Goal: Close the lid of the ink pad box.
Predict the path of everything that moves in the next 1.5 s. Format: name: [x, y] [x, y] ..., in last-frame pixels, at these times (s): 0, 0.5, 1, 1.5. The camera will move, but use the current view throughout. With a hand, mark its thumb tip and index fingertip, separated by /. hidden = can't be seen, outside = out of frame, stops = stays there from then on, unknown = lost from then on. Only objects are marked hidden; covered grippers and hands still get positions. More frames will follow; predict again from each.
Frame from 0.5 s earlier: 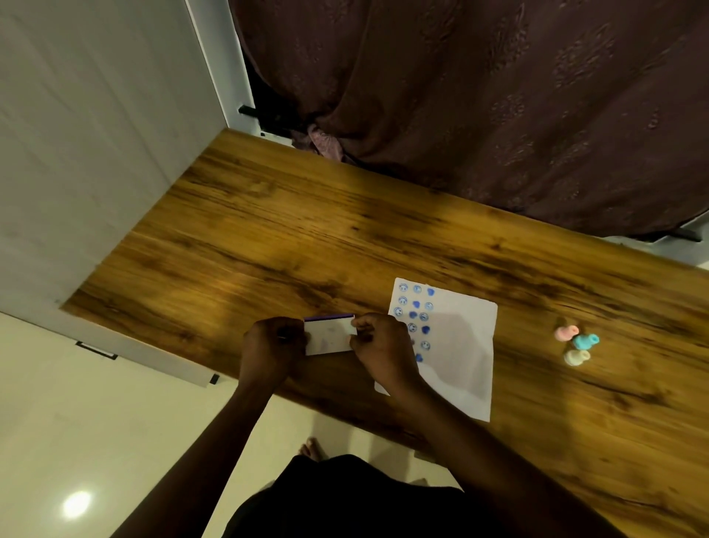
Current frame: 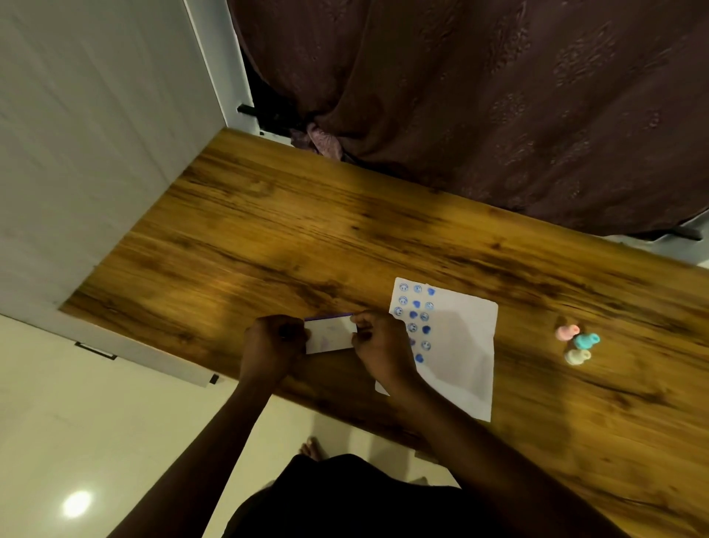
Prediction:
white and blue ink pad box: [330, 334] [344, 328] [471, 351] [553, 397]
left hand: [306, 332]/[304, 328] [320, 328]/[317, 324] [449, 348]/[441, 329] [534, 387]/[524, 378]
right hand: [355, 334]/[356, 318] [370, 328]/[372, 311] [499, 360]/[507, 343] [582, 413]/[585, 407]

